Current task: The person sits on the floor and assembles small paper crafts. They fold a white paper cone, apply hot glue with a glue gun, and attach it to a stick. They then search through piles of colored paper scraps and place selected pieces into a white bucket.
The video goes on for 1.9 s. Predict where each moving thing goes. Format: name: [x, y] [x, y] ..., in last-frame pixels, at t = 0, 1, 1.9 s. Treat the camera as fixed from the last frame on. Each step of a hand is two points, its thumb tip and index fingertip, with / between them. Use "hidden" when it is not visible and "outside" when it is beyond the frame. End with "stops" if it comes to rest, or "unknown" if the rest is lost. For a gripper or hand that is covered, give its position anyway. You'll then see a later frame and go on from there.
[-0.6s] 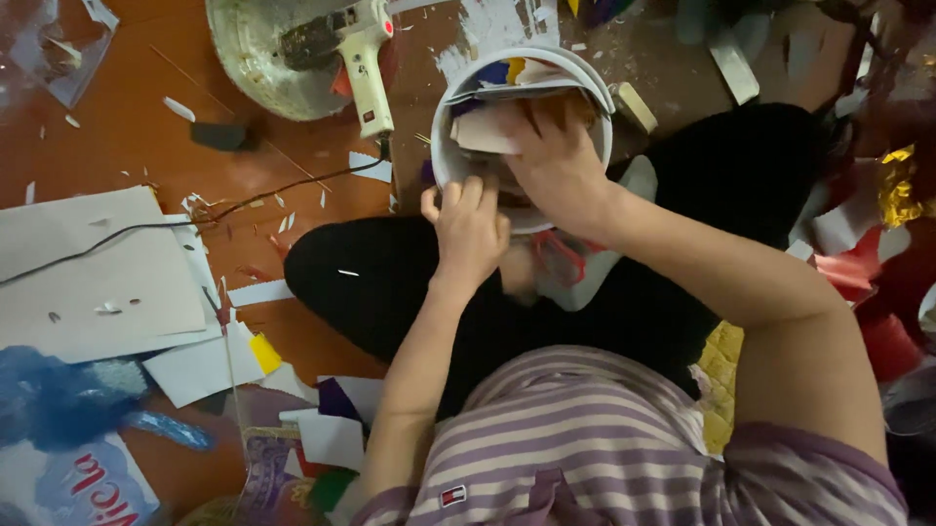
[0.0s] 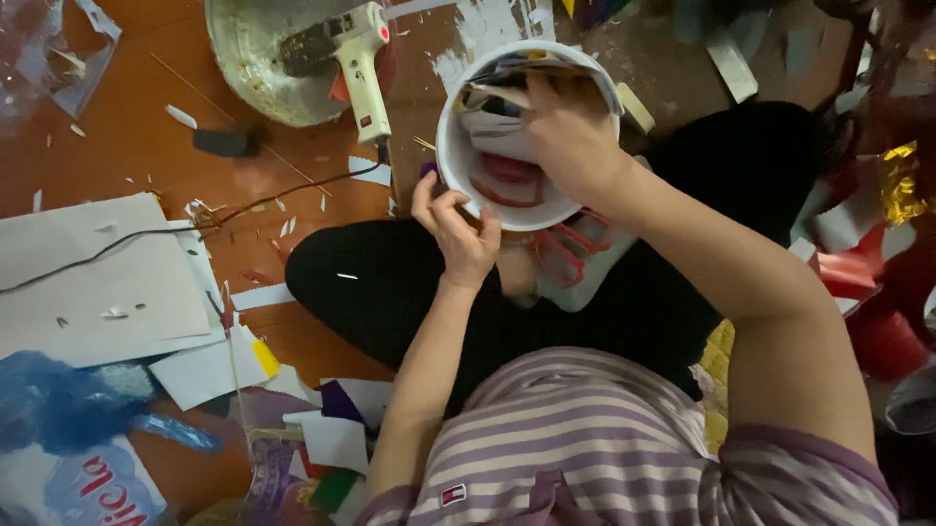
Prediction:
white plastic bucket: [528, 136] [542, 145] [496, 164]
stack of paper and card pieces: [516, 91] [534, 99] [492, 183]
left hand: [487, 209]/[464, 201] [499, 216]/[465, 203] [492, 216]/[478, 188]
right hand: [546, 124]/[535, 110] [567, 142]/[549, 115] [570, 257]/[562, 265]

